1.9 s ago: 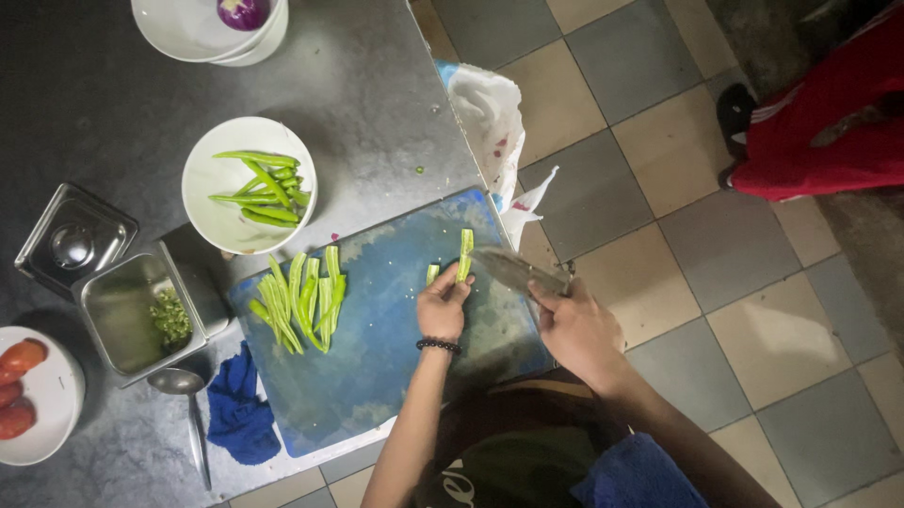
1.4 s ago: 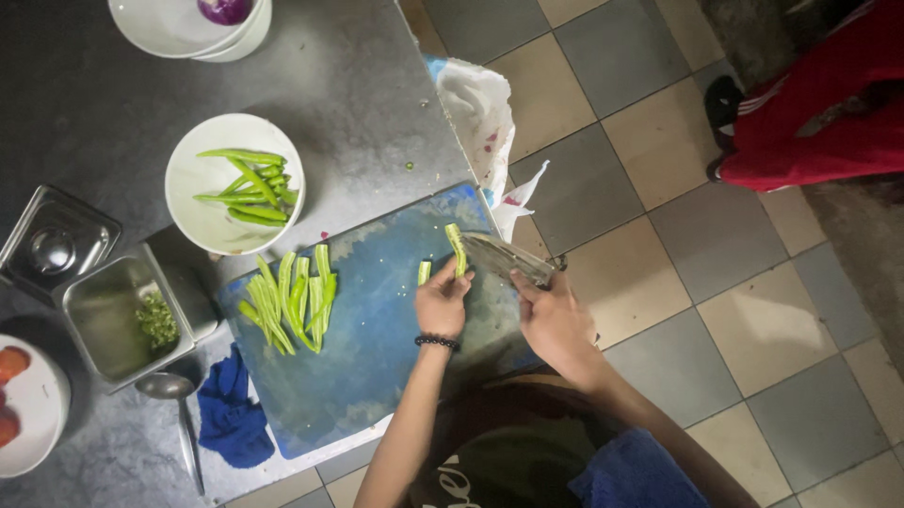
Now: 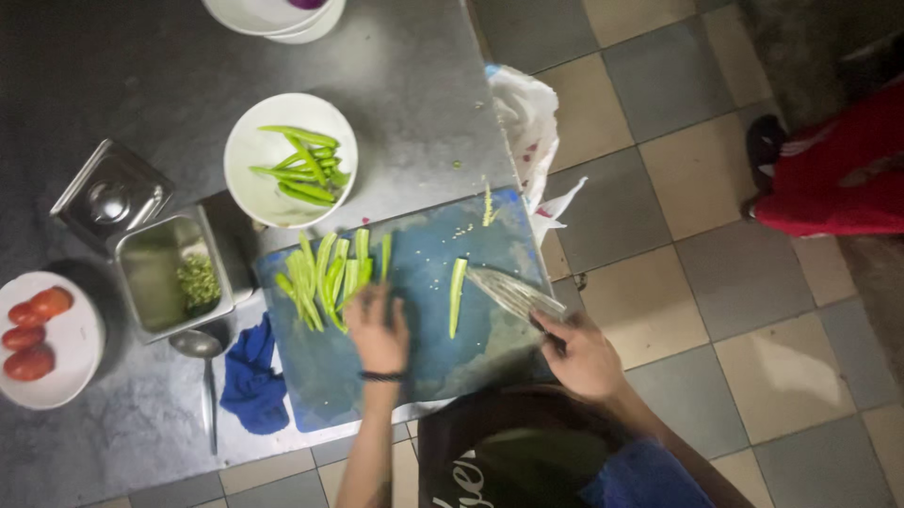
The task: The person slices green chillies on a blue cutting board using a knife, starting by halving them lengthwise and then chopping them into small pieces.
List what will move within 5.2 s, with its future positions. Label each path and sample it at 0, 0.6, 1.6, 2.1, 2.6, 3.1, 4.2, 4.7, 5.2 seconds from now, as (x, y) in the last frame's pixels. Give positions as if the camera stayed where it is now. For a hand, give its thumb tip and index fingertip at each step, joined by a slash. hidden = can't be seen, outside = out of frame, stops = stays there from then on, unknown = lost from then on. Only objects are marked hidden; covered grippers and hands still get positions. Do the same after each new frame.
kitchen knife with black handle: (520, 298) (522, 318) (528, 297) (524, 286) (522, 311) (523, 303) (523, 307) (531, 292) (533, 292)
green chilli half: (456, 295) (471, 275) (473, 277) (472, 289) (467, 273) (483, 268) (482, 270) (482, 272) (469, 279)
left hand: (397, 304)/(389, 286) (465, 306)/(465, 285) (471, 313)/(467, 287) (469, 327)/(468, 301) (448, 312)/(447, 286) (456, 309)/(459, 285) (456, 311)/(460, 284) (455, 316)/(463, 289) (456, 311)/(453, 290)
right hand: (545, 341)/(535, 312) (547, 361)/(537, 333) (547, 341)/(537, 313) (543, 325)/(531, 301) (552, 354)/(536, 329) (554, 348)/(535, 321) (555, 348)/(536, 320) (559, 334)/(541, 306) (559, 326)/(544, 307)

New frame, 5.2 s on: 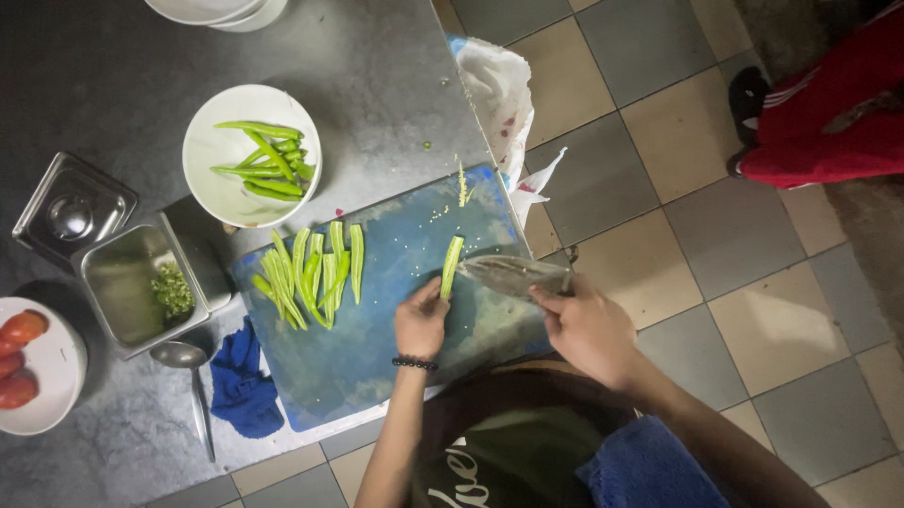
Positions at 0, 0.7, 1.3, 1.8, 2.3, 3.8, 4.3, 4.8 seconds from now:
kitchen knife with black handle: (518, 277) (517, 285) (501, 286) (497, 289) (490, 285) (490, 314) (479, 331) (487, 322)
green chilli half: (451, 268) (429, 274) (440, 258) (440, 260) (419, 262) (421, 292) (431, 280) (438, 282)
left hand: (444, 300)/(440, 279) (404, 283)/(407, 273) (433, 249)/(440, 216) (432, 254)/(439, 225) (407, 258)/(402, 237) (414, 298)/(410, 292) (415, 295)/(413, 289) (425, 301)/(420, 294)
right hand: (546, 309)/(530, 290) (544, 317)/(527, 294) (541, 315)/(507, 285) (532, 309)/(503, 282) (533, 325)/(503, 295) (522, 325)/(499, 301) (509, 336)/(488, 315) (515, 339)/(496, 313)

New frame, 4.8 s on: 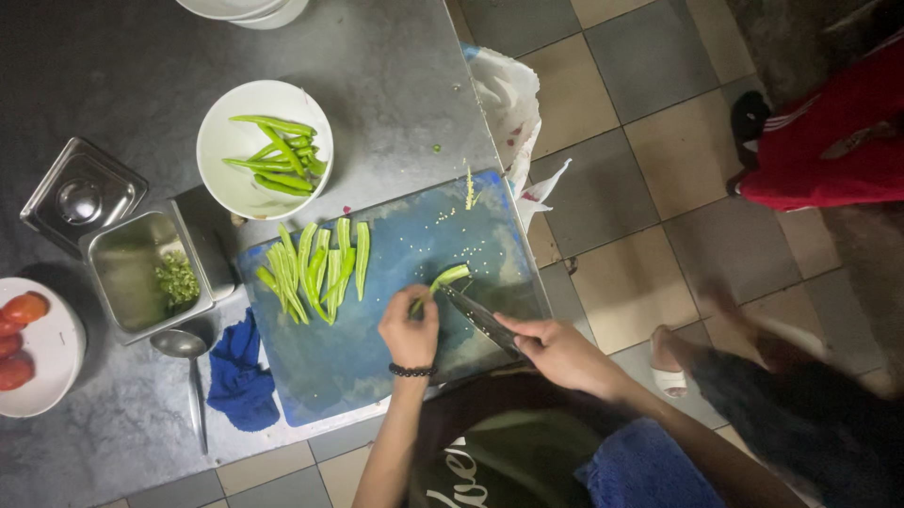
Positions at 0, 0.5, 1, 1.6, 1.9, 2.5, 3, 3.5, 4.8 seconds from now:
kitchen knife with black handle: (487, 323) (492, 308) (493, 307) (491, 322) (444, 361) (466, 212) (501, 94) (459, 115) (471, 106)
green chilli half: (442, 281) (421, 291) (413, 285) (363, 286) (299, 278) (301, 293) (352, 313) stops
pale chilli pith strip: hidden hidden (458, 267) (458, 267) (458, 267) (486, 191) hidden hidden hidden
left hand: (426, 300)/(422, 293) (407, 300)/(393, 295) (414, 322)/(414, 320) (355, 319)/(349, 318) (295, 309)/(277, 309) (294, 332)/(271, 333) (352, 340)/(322, 337) (340, 331)/(314, 323) (334, 345)/(308, 336)
right hand: (515, 341)/(496, 315) (519, 331)/(505, 300) (525, 331)/(510, 300) (543, 371)/(521, 342) (492, 398)/(475, 373) (500, 254)/(494, 233) (514, 127)/(512, 116) (464, 133)/(455, 134) (518, 128)/(506, 109)

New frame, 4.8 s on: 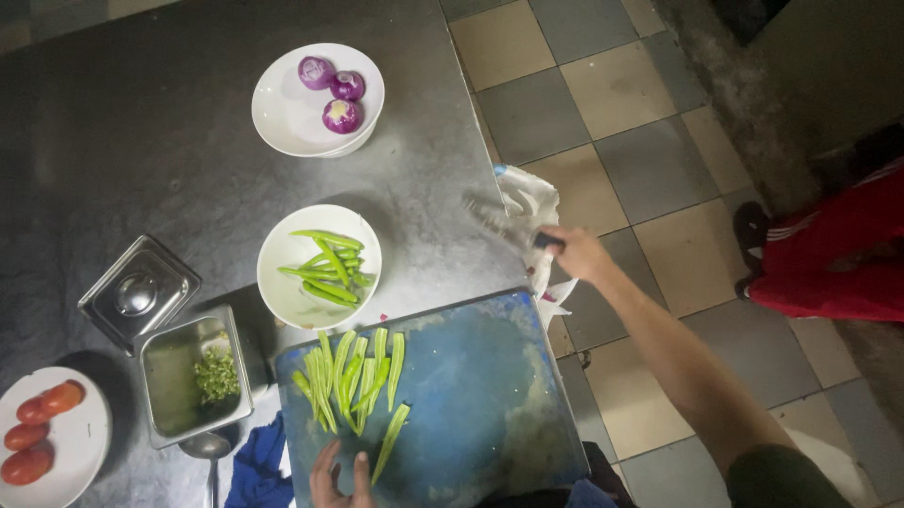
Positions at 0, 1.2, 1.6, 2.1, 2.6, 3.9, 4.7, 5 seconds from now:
kitchen knife with black handle: (506, 226) (514, 219) (492, 371) (515, 505) (436, 405) (542, 401) (527, 316) (529, 411)
green chilli half: (391, 439) (391, 439) (393, 439) (387, 355) hidden hidden hidden hidden
pile of halved green chillies: (342, 380) (342, 380) (342, 380) (327, 393) (316, 396) (324, 395) stops
left hand: (361, 456)/(337, 445) (359, 456)/(341, 445) (395, 448)/(386, 423) (398, 383)/(400, 366) (345, 419)/(345, 398) (313, 454)/(301, 429) (345, 456)/(327, 442) (377, 407)/(359, 383)
right hand: (549, 248)/(538, 230) (508, 256)/(511, 252) (517, 446)/(521, 399) outside (472, 453)/(469, 421) (584, 457)/(580, 430) (545, 351)/(538, 356) (552, 474)/(547, 460)

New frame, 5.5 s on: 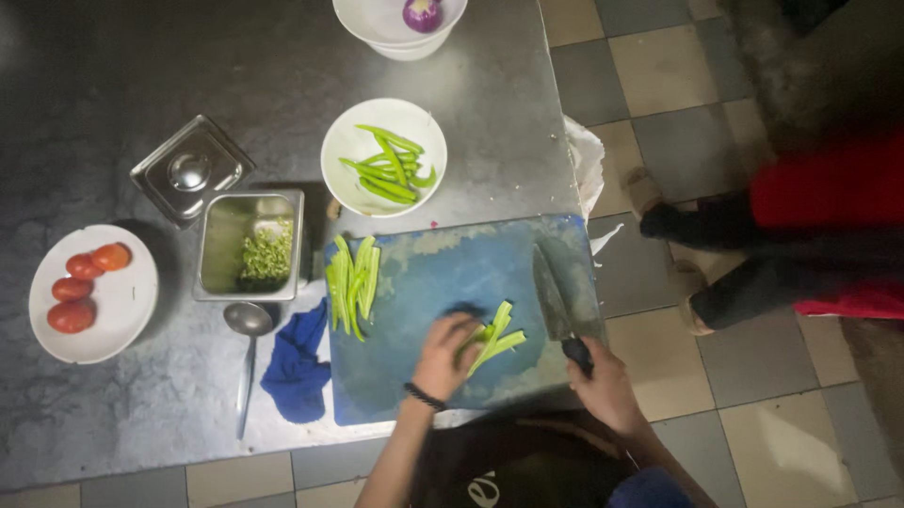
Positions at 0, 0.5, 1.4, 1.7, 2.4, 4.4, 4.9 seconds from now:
kitchen knife with black handle: (554, 299) (530, 333) (527, 315) (526, 311) (527, 310) hidden hidden
left hand: (484, 350)/(480, 327) (476, 341)/(477, 332) (508, 356)/(518, 346) (517, 348)/(521, 341) (520, 346)/(524, 334) unknown
right hand: (570, 361)/(577, 340) (559, 378)/(557, 348) (552, 371)/(553, 342) (548, 357)/(557, 341) (558, 359)/(563, 337) (550, 326)/(552, 315) unknown

